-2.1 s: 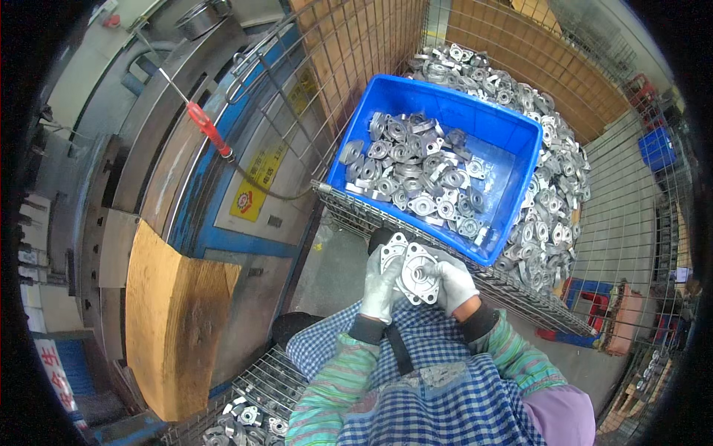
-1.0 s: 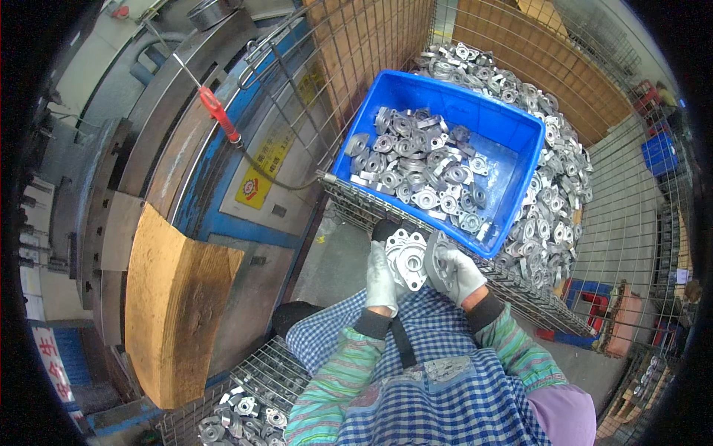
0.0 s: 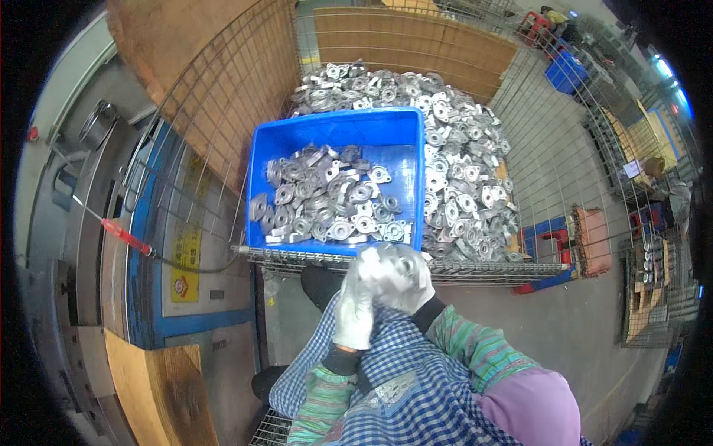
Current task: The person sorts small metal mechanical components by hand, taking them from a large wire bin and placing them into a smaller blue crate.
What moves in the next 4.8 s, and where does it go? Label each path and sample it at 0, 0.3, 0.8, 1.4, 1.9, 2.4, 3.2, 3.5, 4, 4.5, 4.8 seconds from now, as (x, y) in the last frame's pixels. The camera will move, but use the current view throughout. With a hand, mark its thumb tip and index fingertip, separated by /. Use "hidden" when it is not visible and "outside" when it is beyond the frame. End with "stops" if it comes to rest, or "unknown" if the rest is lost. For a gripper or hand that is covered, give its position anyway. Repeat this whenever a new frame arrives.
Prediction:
bunch of silver metal flanges: (388, 269) (464, 228) (463, 185) hidden hidden hidden hidden hidden hidden hidden hidden
bunch of silver metal flanges: hidden hidden hidden hidden (353, 189) (352, 157) (364, 168) (339, 236) (347, 267) (347, 278) (353, 279)
left hand: (366, 285)/(360, 266) (364, 289)/(360, 272) (342, 284)/(346, 279) (330, 284)/(340, 290) (336, 287)/(353, 296) (335, 283)/(344, 290) (334, 280)/(346, 288) (309, 248)/(321, 244) (322, 270)/(315, 261) (320, 277)/(325, 266) (329, 279)/(325, 267)
right hand: (396, 271)/(393, 250) (485, 234)/(472, 223) (466, 178)/(453, 177) (347, 194)/(335, 182) (353, 188)/(355, 186) (352, 148)/(355, 153) (360, 166)/(358, 164) (347, 235)/(336, 232) (357, 268)/(338, 257) (363, 284)/(337, 271) (368, 281)/(344, 270)

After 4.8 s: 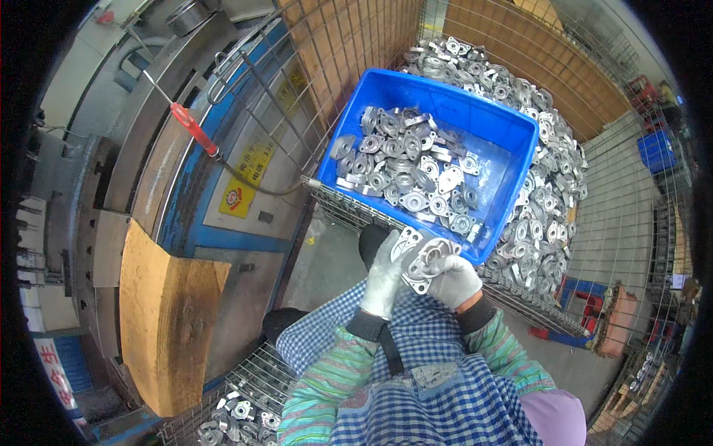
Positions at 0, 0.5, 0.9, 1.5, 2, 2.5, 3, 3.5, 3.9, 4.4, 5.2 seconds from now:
bunch of silver metal flanges: (424, 260) (422, 260) (420, 262) (423, 264) (451, 267) (538, 258) hidden hidden hidden hidden hidden
bunch of silver metal flanges: hidden hidden hidden hidden hidden hidden hidden (426, 161) (418, 138) (412, 141) (420, 273)
left hand: (401, 251)/(398, 236) (394, 253)/(381, 236) (395, 252)/(382, 237) (395, 250)/(391, 237) (458, 270)/(440, 247) (449, 277)/(438, 255) (414, 260)/(407, 253) (397, 255)/(401, 263) (400, 260)/(401, 261) (403, 261)/(402, 262) (372, 243)/(401, 239)
right hand: (440, 269)/(421, 248) (454, 260)/(440, 244) (457, 243)/(436, 243) (468, 233)/(429, 244) (465, 249)/(447, 248) (551, 267)/(543, 253) (496, 186)/(486, 184) (415, 156)/(436, 147) (407, 137)/(426, 129) (405, 146)/(410, 130) (446, 273)/(425, 249)

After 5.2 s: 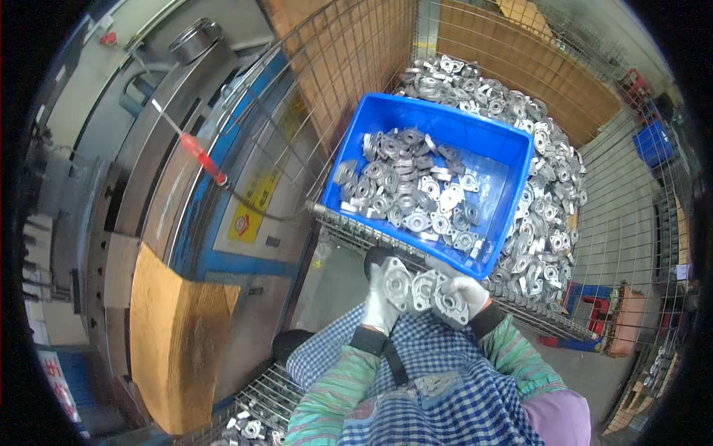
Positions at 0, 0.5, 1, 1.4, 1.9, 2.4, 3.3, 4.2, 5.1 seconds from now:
bunch of silver metal flanges: (424, 291) (422, 293) (414, 294) (411, 293) (409, 292) (406, 294) (545, 246) hidden hidden
bunch of silver metal flanges: hidden hidden hidden hidden hidden hidden hidden (470, 219) (449, 229)
left hand: (378, 264)/(405, 260) (358, 275)/(398, 267) (390, 287)/(403, 280) (372, 282)/(401, 276) (363, 285)/(400, 275) (379, 281)/(407, 277) (392, 275)/(408, 280) (389, 273)/(402, 284) (390, 271)/(402, 287)
right hand: (449, 289)/(429, 268) (456, 295)/(436, 296) (430, 293)/(415, 274) (435, 276)/(420, 268) (445, 257)/(415, 263) (427, 287)/(411, 279) (556, 245)/(545, 239) (459, 219)/(457, 212) (440, 230)/(445, 218)

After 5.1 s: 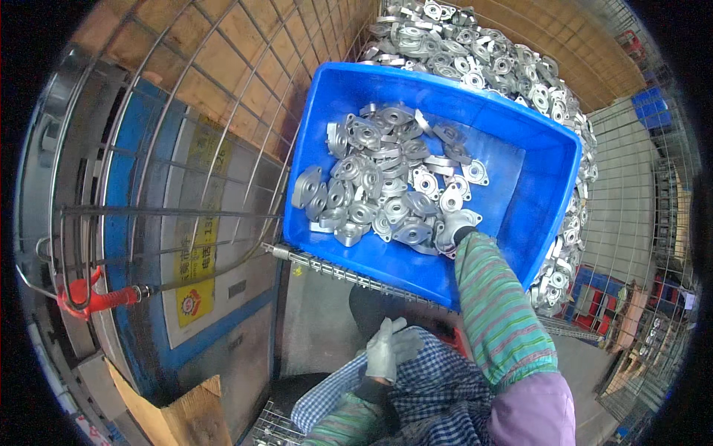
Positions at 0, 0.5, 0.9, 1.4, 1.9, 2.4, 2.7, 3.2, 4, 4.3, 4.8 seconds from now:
bunch of silver metal flanges: (451, 231) (424, 237) (417, 240) (414, 355) (409, 365) (397, 374) (396, 377) (394, 377) (520, 324) (561, 271) hidden
left hand: (385, 320)/(400, 324) (384, 319)/(402, 322) (386, 316)/(400, 313) (353, 343)/(382, 329) (342, 355)/(384, 343) (337, 360)/(370, 357) (350, 365)/(368, 360) (357, 371)/(369, 367) (466, 369)/(459, 332) (421, 344)/(423, 324) (398, 327)/(408, 328)
right hand: (441, 234)/(445, 215) (420, 247)/(419, 230) (418, 255)/(423, 236) (444, 359)/(431, 341) (432, 363)/(421, 342) (421, 372)/(412, 352) (418, 378)/(407, 355) (415, 376)/(401, 357) (545, 315)/(522, 307) (573, 278)/(567, 268) (453, 236)/(450, 229)

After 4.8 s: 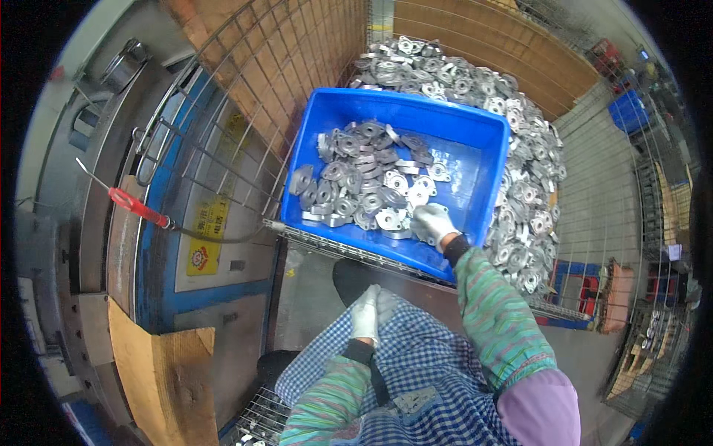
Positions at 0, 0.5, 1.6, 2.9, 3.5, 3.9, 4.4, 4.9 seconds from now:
bunch of silver metal flanges: hidden (377, 206) (351, 284) (361, 277) (358, 314) (361, 316) (363, 319) (378, 315)
left hand: (373, 286)/(383, 291) (373, 288)/(381, 293) (351, 276)/(355, 271) (338, 284)/(335, 275) (337, 313)/(331, 297) (339, 315)/(334, 300) (338, 318)/(338, 301) (326, 314)/(356, 304)
right hand: (416, 213)/(415, 211) (379, 222)/(373, 199) (349, 238)/(346, 230) (394, 253)/(382, 242) (383, 318)/(368, 301) (385, 320)/(370, 301) (388, 314)/(371, 306) (415, 300)/(387, 287)

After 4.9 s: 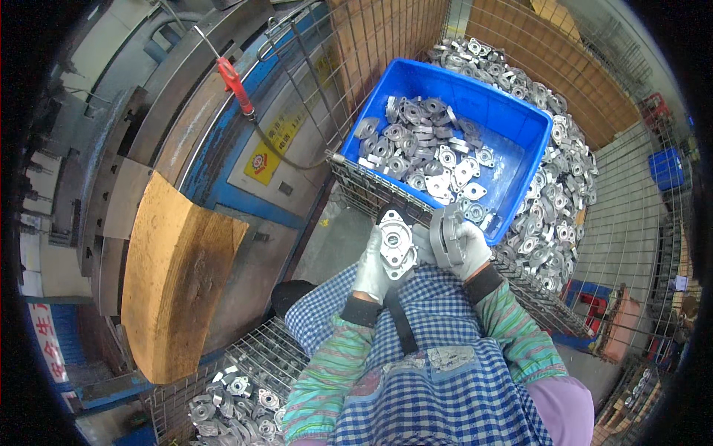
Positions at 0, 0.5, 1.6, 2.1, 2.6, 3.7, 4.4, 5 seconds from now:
bunch of silver metal flanges: (419, 241) (420, 241) (447, 248) (515, 244) (563, 245) hidden hidden hidden
bunch of silver metal flanges: (367, 128) (367, 128) (367, 128) (367, 128) (367, 128) (370, 132) (378, 138) (387, 143)
left hand: (373, 227)/(400, 230) (382, 231)/(399, 232) (412, 225)/(413, 213) (463, 231)/(457, 217) (424, 236)/(424, 233) (384, 254)/(392, 251) (362, 149)/(354, 143) (374, 147)/(370, 152)
right hand: (457, 232)/(433, 218) (447, 233)/(430, 214) (472, 243)/(458, 229) (537, 252)/(529, 240) (575, 245)/(568, 235) (357, 134)/(376, 138) (382, 148)/(373, 144) (397, 147)/(390, 146)

